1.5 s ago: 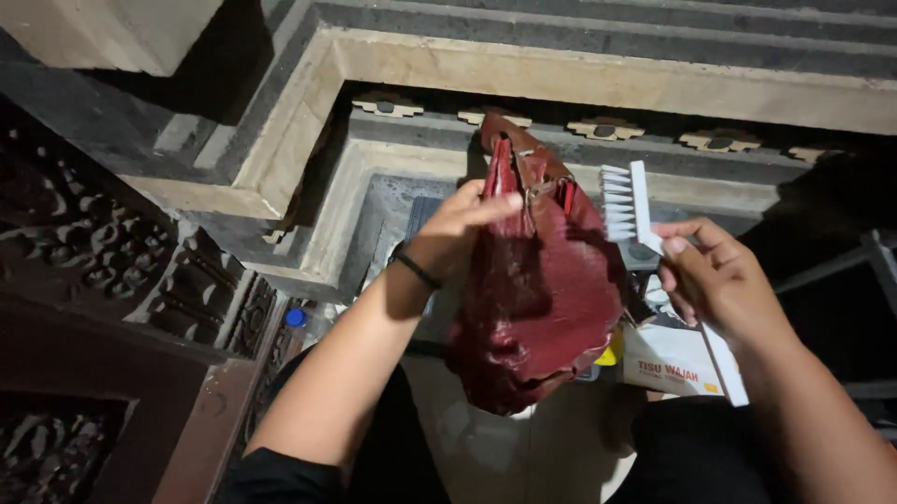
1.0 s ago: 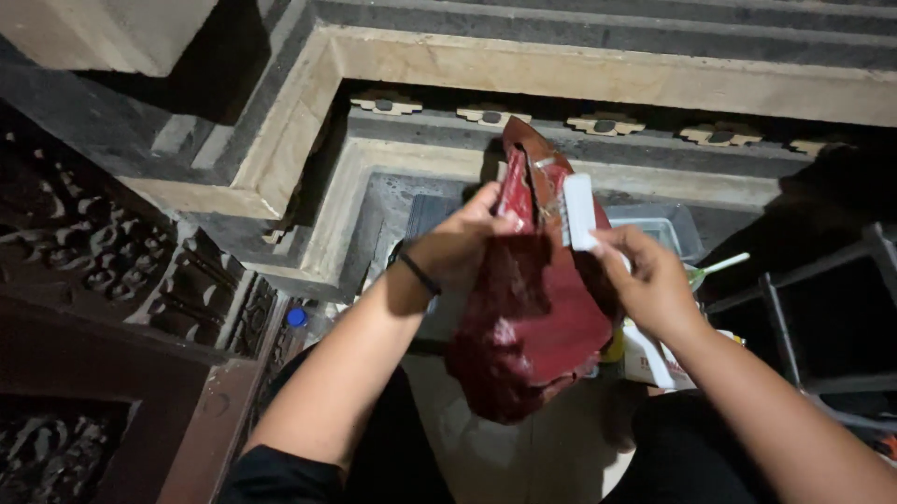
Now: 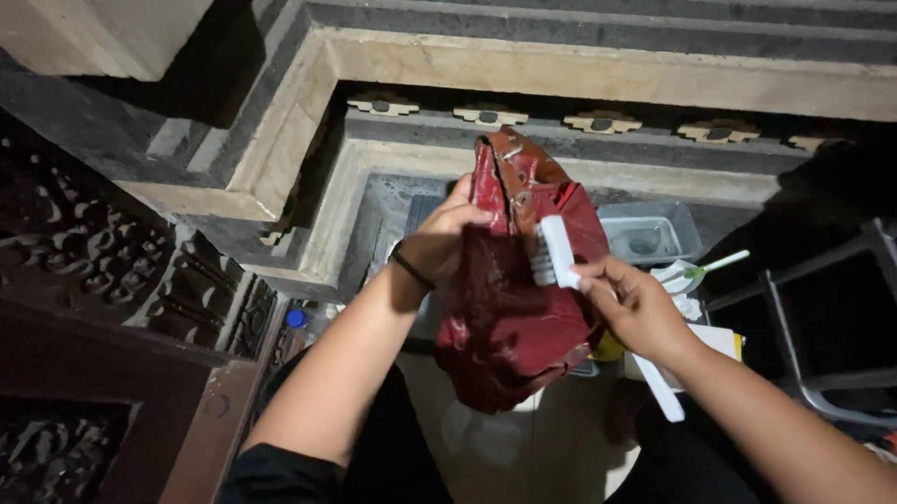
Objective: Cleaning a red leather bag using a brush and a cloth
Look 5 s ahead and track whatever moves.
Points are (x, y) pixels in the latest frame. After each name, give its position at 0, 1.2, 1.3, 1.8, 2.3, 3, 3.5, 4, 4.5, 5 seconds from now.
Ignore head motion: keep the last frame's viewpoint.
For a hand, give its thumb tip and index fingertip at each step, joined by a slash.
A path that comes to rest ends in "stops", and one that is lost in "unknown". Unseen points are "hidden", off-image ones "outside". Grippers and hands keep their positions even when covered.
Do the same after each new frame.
red leather bag: (521, 287) (521, 291) (513, 292) (516, 297) (523, 291) (501, 263) (508, 267) (548, 299) (560, 304) (544, 300)
white scrub brush: (596, 301) (610, 262) (594, 264) (591, 261) (602, 252) (595, 294) (637, 239) (643, 254) (643, 256) (628, 264)
left hand: (495, 220)/(496, 186) (509, 203)/(511, 202) (515, 206)/(518, 207) (508, 187)/(521, 194) (523, 197)/(531, 200) (458, 166)/(481, 168) (492, 181)/(510, 173) (569, 203)/(573, 203) (568, 208)/(552, 223) (538, 191)/(536, 213)
right hand: (583, 285)/(571, 272) (599, 250)/(588, 228) (585, 255)/(574, 234) (580, 246)/(571, 227) (592, 230)/(584, 214) (578, 284)/(567, 268) (630, 236)/(631, 216) (637, 251)/(634, 238) (633, 254)/(628, 238) (622, 271)/(616, 253)

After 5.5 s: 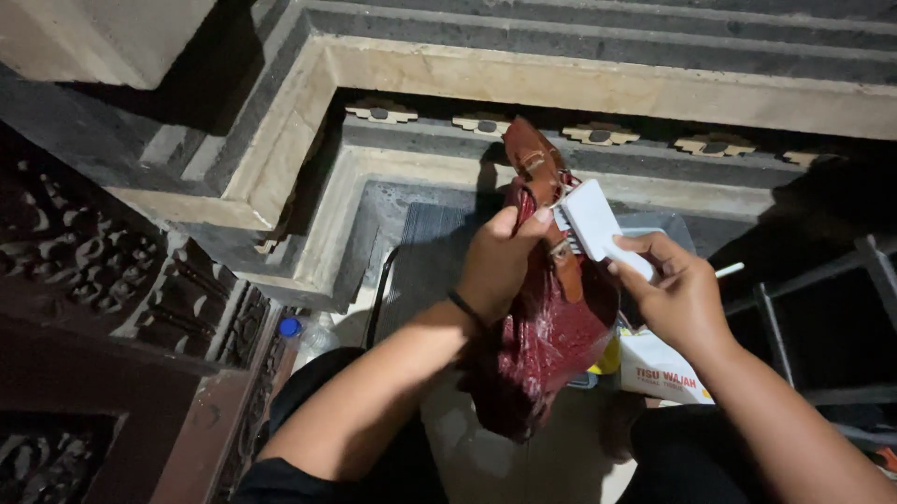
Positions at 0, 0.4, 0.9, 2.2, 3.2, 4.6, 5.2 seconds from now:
red leather bag: (547, 315) (529, 289) (517, 297) (515, 297) (520, 274) (522, 284) (522, 284)
white scrub brush: (628, 262) (644, 266) (592, 285) (590, 289) (562, 334) (576, 290) (606, 266)
left hand: (545, 215)/(547, 229) (501, 203)/(513, 193) (490, 195)/(507, 175) (512, 274)/(489, 226) (505, 231)/(501, 195) (515, 236)/(514, 234) (499, 257)/(512, 203)
right hand: (613, 266)/(614, 246) (639, 250)/(634, 246) (592, 282)/(580, 268) (589, 271)/(584, 270) (559, 315)/(550, 311) (573, 269)/(570, 269) (607, 247)/(599, 245)

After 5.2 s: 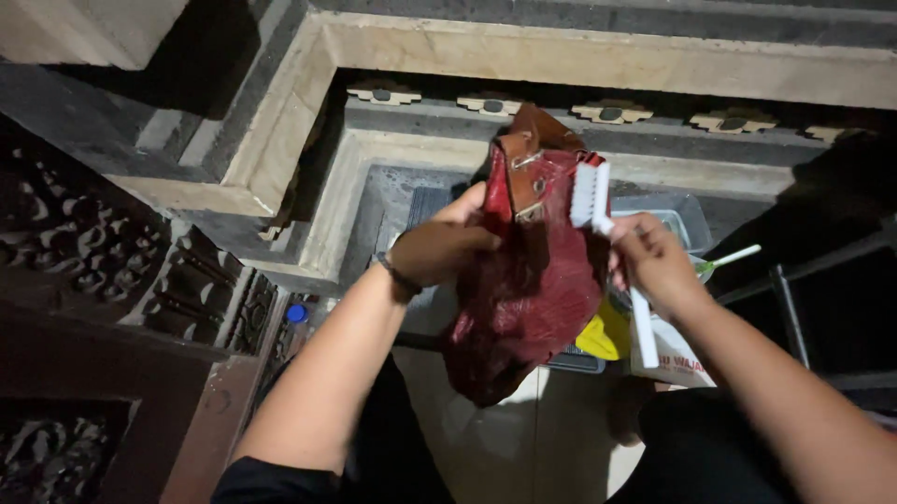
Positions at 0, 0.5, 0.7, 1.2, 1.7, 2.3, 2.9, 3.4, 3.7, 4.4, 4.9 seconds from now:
red leather bag: (530, 269) (527, 271) (519, 269) (500, 258) (505, 246) (519, 229) (507, 220) (500, 213) (500, 218) (505, 243) (505, 246)
white scrub brush: (617, 249) (690, 205) (686, 216) (663, 215) (666, 185) (665, 245) (673, 271) (665, 251) (656, 246) (668, 253) (668, 259)
left hand: (506, 241)/(519, 185) (474, 252)/(523, 201) (491, 238)/(520, 191) (418, 183)/(397, 118) (475, 203)/(468, 196) (460, 179)/(457, 177) (421, 153)/(414, 151) (523, 232)/(494, 234) (531, 304)/(530, 275) (535, 320)/(541, 302) (536, 317)/(542, 309)
right hand: (618, 229)/(610, 227) (649, 216)/(682, 219) (657, 232)/(655, 212) (632, 228)/(643, 224) (634, 203)/(660, 204) (621, 238)/(639, 237) (640, 266)/(647, 265) (631, 244)/(646, 244) (621, 242)/(630, 241) (634, 252)/(641, 243) (632, 249)/(643, 252)

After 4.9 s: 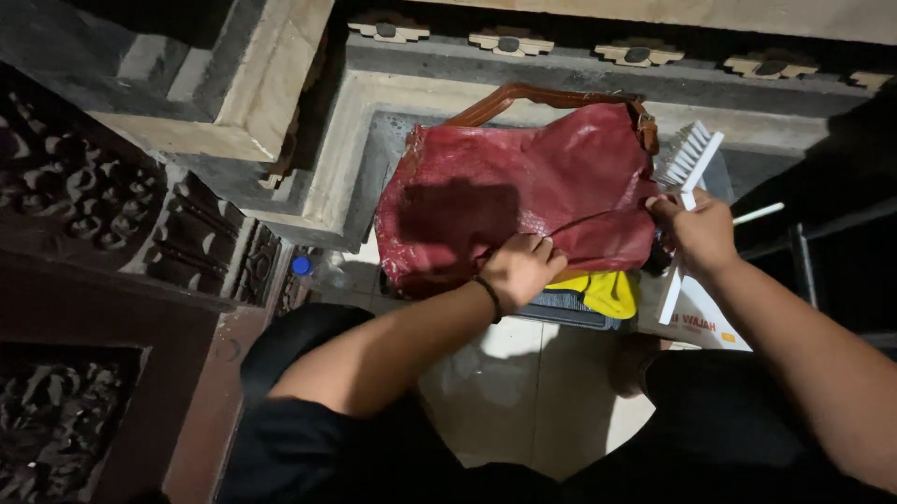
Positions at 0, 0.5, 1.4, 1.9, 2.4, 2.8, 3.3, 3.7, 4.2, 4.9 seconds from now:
red leather bag: (516, 196) (519, 191) (531, 200) (513, 216) stops
white scrub brush: (687, 210) (693, 240) (689, 244) (656, 253) (641, 270) (639, 266) (639, 268) (631, 243) (654, 224) (658, 221)
left hand: (545, 269)/(551, 262) (545, 250)/(546, 250) (642, 219)/(615, 210) (543, 265)/(526, 235) (549, 277)/(523, 243) (534, 300)/(519, 257) (534, 306)/(541, 283) (535, 301)/(539, 276) (539, 289)/(511, 230) (534, 293)/(527, 245)
right hand: (650, 200)/(662, 202) (660, 237)/(661, 233) (651, 240)/(656, 242) (623, 265)/(615, 250) (612, 281)/(626, 278) (611, 278)/(628, 282) (611, 280)/(625, 278) (619, 249)/(620, 242) (650, 234)/(648, 220) (646, 237)/(649, 222)

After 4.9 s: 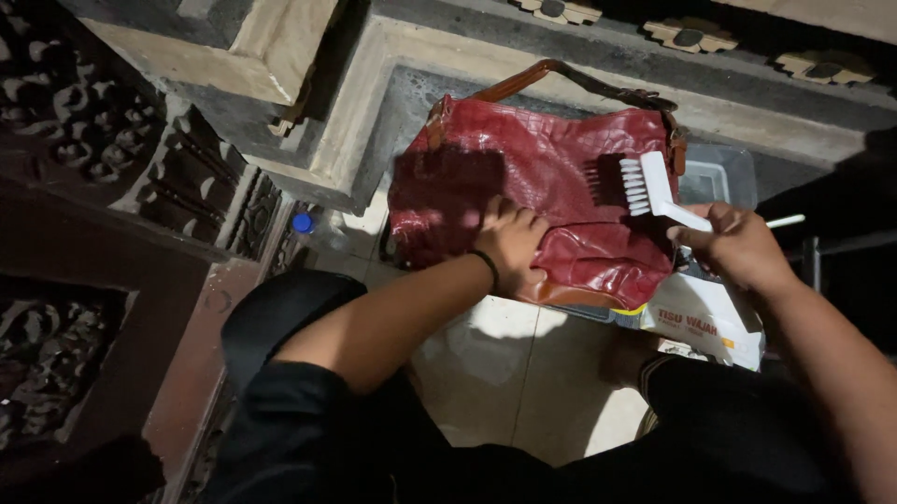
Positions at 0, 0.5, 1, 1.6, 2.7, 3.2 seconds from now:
white scrub brush: (684, 220) (612, 273) (635, 270) (752, 187) (726, 194) (735, 183)
left hand: (543, 278)/(542, 228) (532, 295)/(545, 253) (548, 266)/(543, 269) (565, 269)/(562, 278) (563, 280)/(562, 239) (567, 291)/(569, 243)
right hand: (669, 235)/(674, 220) (597, 302)/(624, 290) (608, 296)/(626, 294) (731, 188)/(749, 196) (725, 198)/(728, 192) (741, 201)/(750, 191)

